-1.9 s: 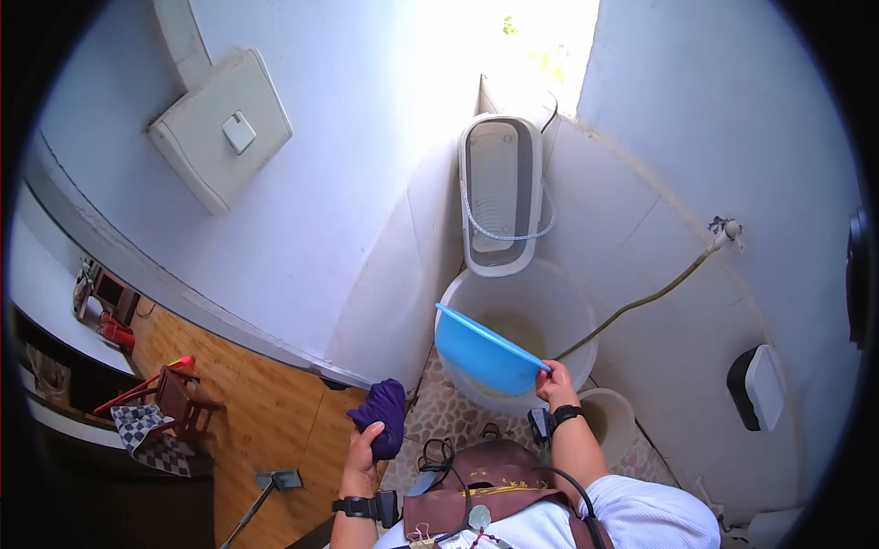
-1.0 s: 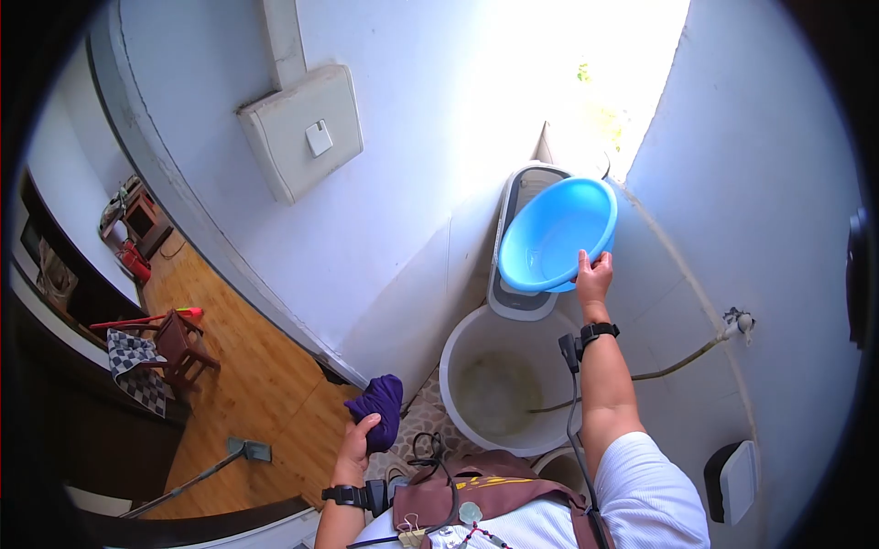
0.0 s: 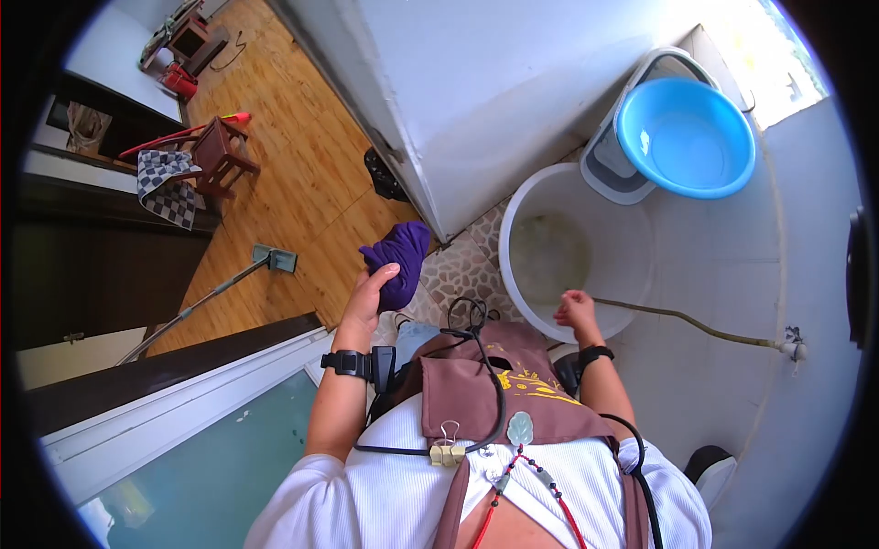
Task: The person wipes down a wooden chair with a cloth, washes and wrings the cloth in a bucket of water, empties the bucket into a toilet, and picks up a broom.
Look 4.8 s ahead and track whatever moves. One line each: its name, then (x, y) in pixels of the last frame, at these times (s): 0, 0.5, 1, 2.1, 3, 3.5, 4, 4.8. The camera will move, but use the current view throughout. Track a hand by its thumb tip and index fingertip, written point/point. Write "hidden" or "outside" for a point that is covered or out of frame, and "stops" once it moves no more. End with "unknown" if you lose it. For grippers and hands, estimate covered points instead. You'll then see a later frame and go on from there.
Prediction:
purple cloth: (398, 262) (259, 282) (199, 267) (189, 98) (192, 125) (198, 156) (200, 164) (194, 171)
left hand: (397, 260)/(401, 255) (245, 282)/(266, 283) (190, 272)/(204, 264) (176, 107)/(179, 103) (148, 163)/(144, 168) (141, 184)/(140, 190) stops
right hand: (563, 291)/(564, 291) (407, 268)/(414, 267) (310, 216)/(315, 215) (195, 85)/(198, 90) (193, 128)/(194, 121) (200, 162)/(197, 157) (203, 163)/(199, 169) (198, 172)/(192, 180)

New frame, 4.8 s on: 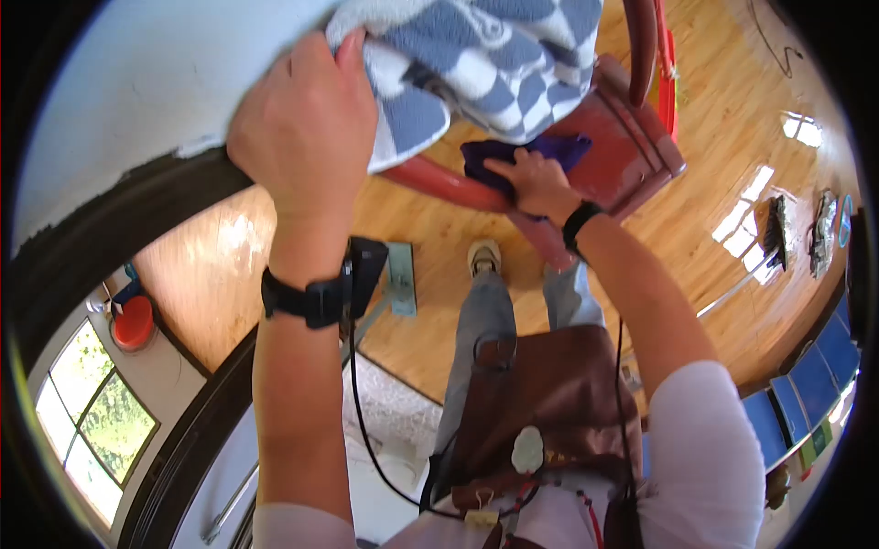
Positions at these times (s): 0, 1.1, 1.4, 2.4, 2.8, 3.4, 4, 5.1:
purple cloth: (522, 155) (599, 218) (587, 162) (622, 129) (591, 218) (660, 137) (637, 165) (603, 97)
left hand: (360, 47)/(328, 77) (357, 40)/(326, 69) (355, 38)/(319, 65) (348, 45)/(319, 74) (356, 42)/(325, 73) (332, 52)/(299, 59) (346, 44)/(312, 63) (356, 39)/(324, 62)
right hand: (514, 191)/(492, 158) (592, 254)/(584, 222) (533, 153)/(555, 138) (612, 135)/(619, 109) (579, 224)/(606, 208) (661, 155)/(684, 136) (659, 156)/(661, 148) (607, 120)/(621, 95)

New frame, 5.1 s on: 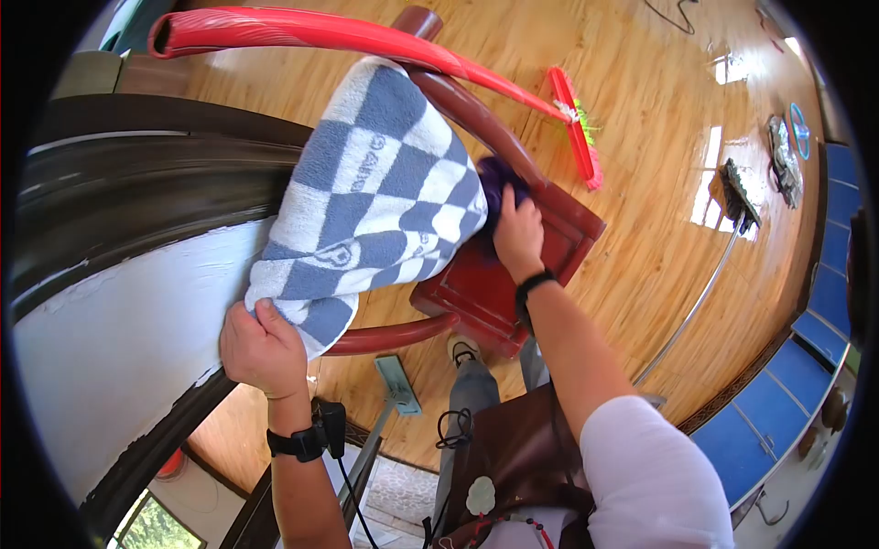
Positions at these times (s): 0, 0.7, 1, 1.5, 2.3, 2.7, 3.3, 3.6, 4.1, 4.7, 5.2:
purple cloth: (496, 192) (542, 167) (575, 216) (501, 333) (495, 346) (595, 346) (528, 348) (593, 327) (575, 263) (570, 282) (512, 320)
left hand: (260, 292)/(251, 303) (257, 288)/(245, 296) (257, 291)/(245, 296) (263, 277)/(255, 287) (267, 277)/(255, 281) (261, 269)/(248, 264) (233, 261)/(212, 238) (212, 240)/(194, 214) (175, 244)/(158, 215) (192, 246)/(171, 225) (202, 249)/(183, 222)
right hand: (506, 212)/(511, 182) (554, 171)/(548, 140) (565, 250)/(560, 218) (506, 364)/(494, 343) (505, 368)/(508, 342) (604, 337)/(607, 324) (514, 360)/(534, 347) (594, 328)/(595, 318) (576, 263)/(559, 267) (559, 289)/(565, 281) (502, 321)/(500, 313)

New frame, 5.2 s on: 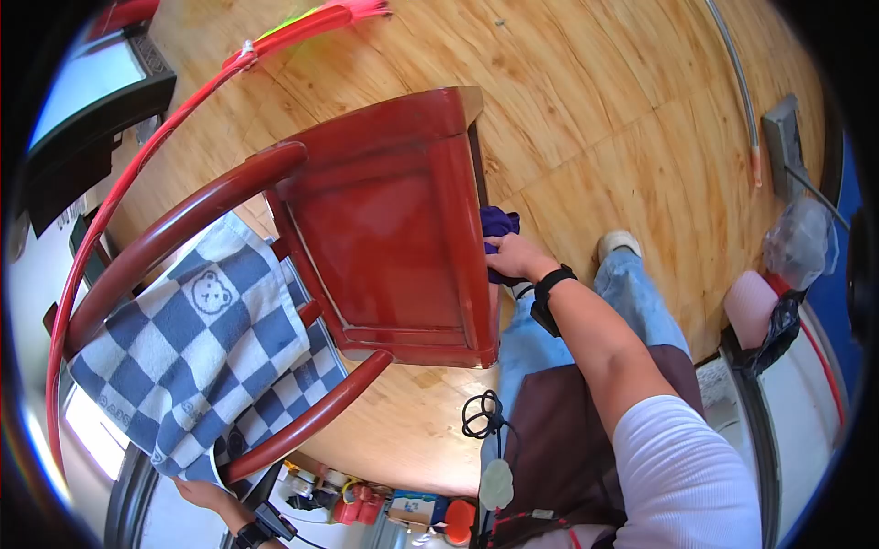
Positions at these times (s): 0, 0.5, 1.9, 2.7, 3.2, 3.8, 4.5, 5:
purple cloth: (500, 235) (514, 270) (496, 259) (529, 245) (480, 364) (276, 164) (359, 308) (427, 484)
left hand: (174, 474)/(169, 466) (172, 475)/(170, 469) (176, 475)/(175, 469) (177, 473)/(172, 468) (187, 473)/(191, 463) (185, 476)/(202, 474) (179, 471)/(193, 468) (313, 542)/(288, 521)
right hand: (482, 255)/(483, 241) (508, 281)/(508, 271) (491, 258)/(494, 244) (528, 263)/(532, 248) (497, 343)/(477, 337) (287, 235)/(282, 215) (423, 349)/(375, 331) (407, 494)/(409, 465)

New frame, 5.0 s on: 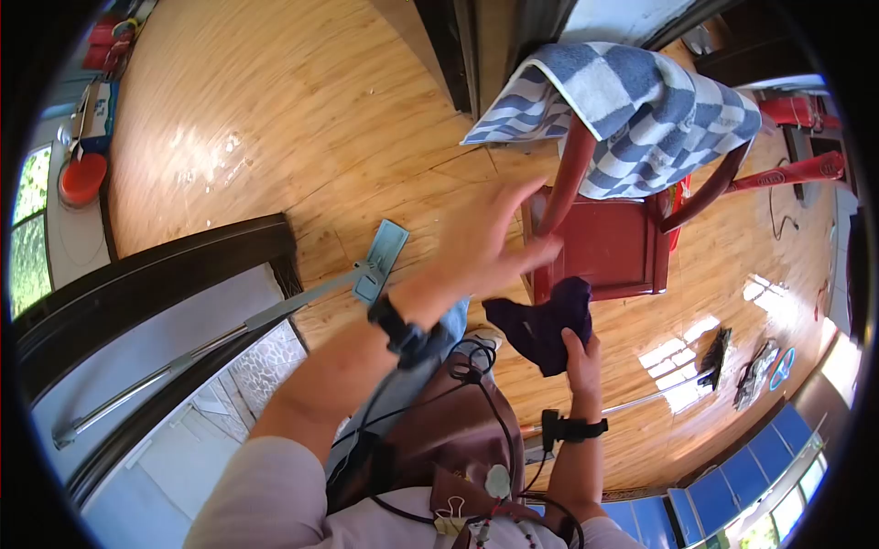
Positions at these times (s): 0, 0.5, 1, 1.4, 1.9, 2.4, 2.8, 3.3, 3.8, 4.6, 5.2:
purple cloth: (545, 324) (505, 190) (535, 185) (506, 193) (518, 183) (516, 271) (504, 199) (508, 255) (506, 219) (496, 213) (501, 258)
left hand: (552, 247)/(540, 173) (523, 206)/(524, 197) (520, 184)/(526, 175) (505, 193)/(506, 190) (523, 218)/(543, 204) (514, 292)/(519, 275) (515, 224)/(515, 205) (515, 280)/(525, 267) (521, 232)/(532, 221) (526, 230)/(533, 218) (515, 282)/(532, 268)
right hand: (565, 326)/(561, 312) (585, 261)/(611, 248) (576, 265)/(601, 250) (575, 267)/(596, 250) (577, 270)/(601, 251) stops

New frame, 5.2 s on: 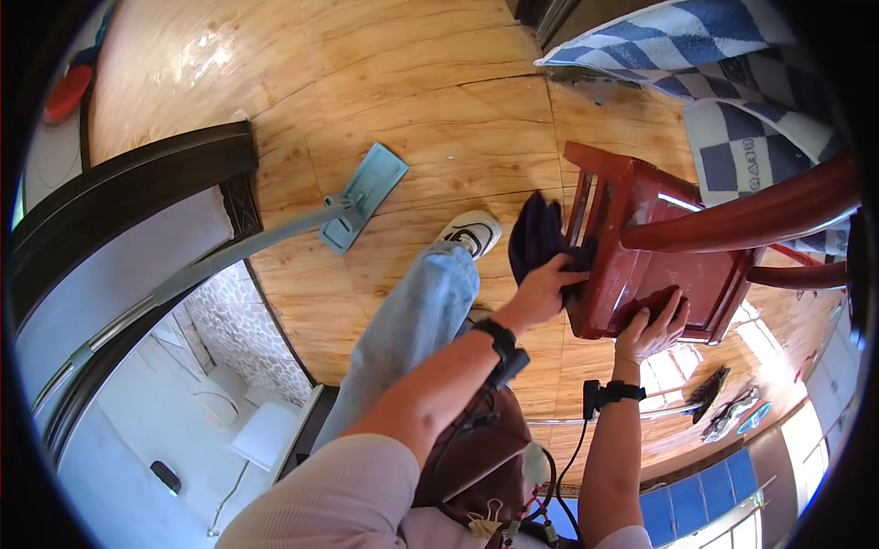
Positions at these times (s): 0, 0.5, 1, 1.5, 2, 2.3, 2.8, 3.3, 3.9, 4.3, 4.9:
purple cloth: (544, 244) (564, 257) (535, 284) (539, 258) (589, 376) (645, 478) (699, 488) (762, 299) (725, 212) (698, 263) (715, 235)
left hand: (556, 286)/(586, 273) (576, 276)/(602, 253) (534, 313)/(548, 287) (558, 241)/(568, 245) (588, 362)/(596, 352) (663, 473)/(667, 447) (667, 535)/(682, 513) (766, 222)/(756, 210) stops
right hand: (647, 305)/(680, 285) (648, 308)/(681, 288) (648, 307)/(678, 286) (646, 309)/(677, 287) (654, 319)/(689, 301) (676, 408)/(670, 371) (699, 478)/(710, 457) (765, 310)/(759, 291) (738, 199)/(721, 186) (701, 266)/(691, 258) (710, 248)/(707, 229)

